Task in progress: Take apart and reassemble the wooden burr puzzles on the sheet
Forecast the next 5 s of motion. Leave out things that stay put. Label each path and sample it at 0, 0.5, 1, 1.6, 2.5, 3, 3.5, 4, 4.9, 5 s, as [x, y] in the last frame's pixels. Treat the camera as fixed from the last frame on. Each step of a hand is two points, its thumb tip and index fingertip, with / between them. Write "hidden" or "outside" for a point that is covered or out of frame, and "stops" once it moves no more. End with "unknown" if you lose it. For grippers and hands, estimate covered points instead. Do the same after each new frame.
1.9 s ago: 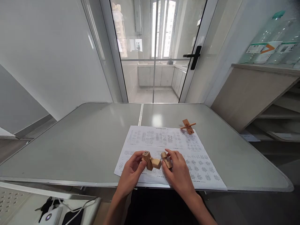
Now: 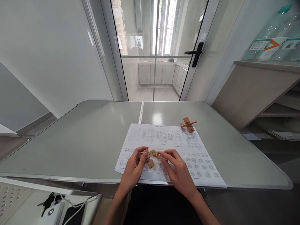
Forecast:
light wooden block burr puzzle: [150, 158] [153, 159] [153, 159] [154, 158] [156, 160] [156, 163] [156, 162] [156, 163] [187, 132] [187, 131]
left hand: [147, 152]/[148, 150] [150, 154]/[150, 152] [148, 155]/[151, 150] [156, 166]/[155, 149] [161, 173]/[156, 154] [160, 177]/[156, 156] [160, 176]/[156, 153] [158, 177]/[153, 150] [155, 163]/[155, 154] [155, 163]/[155, 155]
right hand: [163, 160]/[157, 153] [162, 162]/[158, 158] [163, 163]/[158, 159] [163, 163]/[159, 158] [166, 159]/[163, 153] [163, 161]/[160, 166] [163, 159]/[162, 169] [163, 158]/[163, 169] [189, 136]/[190, 133] [190, 136]/[190, 132]

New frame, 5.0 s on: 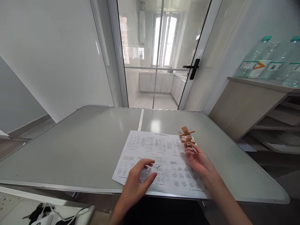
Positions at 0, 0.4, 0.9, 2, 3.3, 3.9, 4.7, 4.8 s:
right hand: [189, 145]/[190, 141] [189, 144]/[190, 140] [167, 157]/[167, 164] [167, 171]/[165, 177] stops

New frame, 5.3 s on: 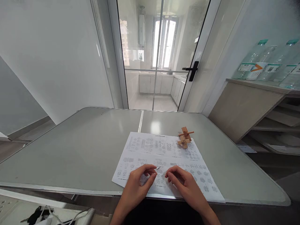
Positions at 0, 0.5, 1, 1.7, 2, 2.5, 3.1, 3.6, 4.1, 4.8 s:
flat wooden slat with side notch: [188, 133] [188, 133] [188, 133] [188, 133] [188, 133] [188, 133] [188, 133] [188, 133] [187, 133] [193, 126]
flat wooden slat marked 2: [185, 131] [185, 131] [185, 131] [185, 131] [185, 131] [185, 131] [185, 131] [185, 131] [186, 131] [193, 126]
right hand: [168, 172]/[167, 178] [168, 173]/[167, 179] [168, 172]/[167, 179] [168, 172]/[166, 179] [168, 172]/[167, 179] [168, 172]/[167, 178] [175, 156]/[174, 160] [192, 130]/[193, 128] [188, 133]/[188, 132] [199, 127]/[198, 128]

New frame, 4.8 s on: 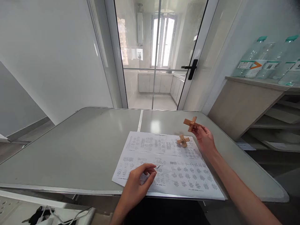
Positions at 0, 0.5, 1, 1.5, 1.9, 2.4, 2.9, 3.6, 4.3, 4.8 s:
flat wooden slat with side notch: [192, 124] [163, 150] [157, 170] [158, 172] [158, 176] [156, 175] [157, 175] [160, 173] [156, 172] [157, 170]
flat wooden slat marked 2: [192, 124] [164, 153] [157, 174] [158, 177] [158, 179] [158, 177] [159, 177] [160, 178] [161, 179] [162, 180]
flat wooden slotted slat: hidden [163, 149] [156, 170] [155, 172] [156, 176] [160, 175] [163, 175] [161, 173] [160, 177] [160, 178]
left hand: [155, 172]/[157, 169] [156, 173]/[152, 159] [162, 190]/[156, 158] [162, 193]/[157, 164] [161, 196]/[156, 163] [159, 189]/[157, 160] [162, 192]/[159, 160] [166, 197]/[158, 161] [169, 202]/[160, 162] [168, 199]/[161, 160]
right hand: [199, 126]/[197, 127] [170, 150]/[169, 149] [164, 170]/[163, 171] [165, 171]/[163, 172] [166, 177]/[166, 179] [167, 175]/[165, 176] stops

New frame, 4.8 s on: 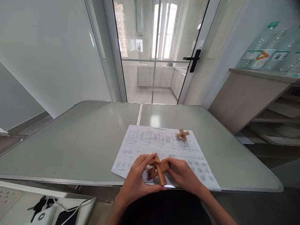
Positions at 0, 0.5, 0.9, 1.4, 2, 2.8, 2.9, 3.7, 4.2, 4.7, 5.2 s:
flat wooden slat with side notch: [155, 162] [157, 161] [160, 154] [159, 158] [165, 149] [166, 150] [166, 150] [169, 149] stops
flat wooden slat marked 2: [160, 173] [160, 171] [161, 163] [159, 164] [161, 166] [160, 163] [160, 162] [161, 162] [163, 163] stops
flat wooden slotted slat: [157, 170] [159, 168] [161, 160] [159, 166] [161, 167] [160, 164] [160, 163] [160, 164] stops
left hand: [165, 190]/[159, 154] [166, 192]/[157, 154] [160, 172]/[153, 166] [159, 171]/[157, 176] [159, 174]/[156, 180] [157, 169]/[156, 174] [156, 168]/[157, 173] [156, 168]/[158, 171] [157, 169]/[158, 172] [159, 171]/[160, 172] [158, 172]/[159, 173]
right hand: [165, 167]/[162, 169] [166, 164]/[162, 163] [169, 157]/[166, 158] [167, 162]/[164, 162] [170, 156]/[170, 157] [172, 151]/[172, 154] [172, 151]/[172, 156] [168, 166]/[165, 152] [163, 172]/[165, 161] [165, 171]/[166, 163] [164, 175]/[164, 162]

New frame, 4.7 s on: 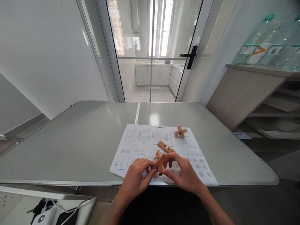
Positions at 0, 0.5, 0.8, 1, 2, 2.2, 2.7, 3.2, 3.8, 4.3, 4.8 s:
flat wooden slat marked 2: [161, 162] [161, 163] [162, 164] [162, 165] [162, 164] [163, 164] [163, 165] [163, 166] [163, 166] [165, 164] [177, 147]
flat wooden slotted slat: [160, 162] [160, 163] [161, 164] [161, 164] [161, 159] [161, 156] [161, 156] [161, 156] [161, 156] [150, 127] [150, 127]
right hand: [162, 169]/[164, 162] [162, 173]/[162, 161] [161, 176]/[163, 163] [162, 176]/[163, 164] [162, 173]/[163, 162] [163, 168]/[163, 161] [163, 168]/[164, 164] [161, 171]/[162, 164] [160, 170]/[161, 164] [164, 165]/[164, 158] [176, 141]/[172, 137]

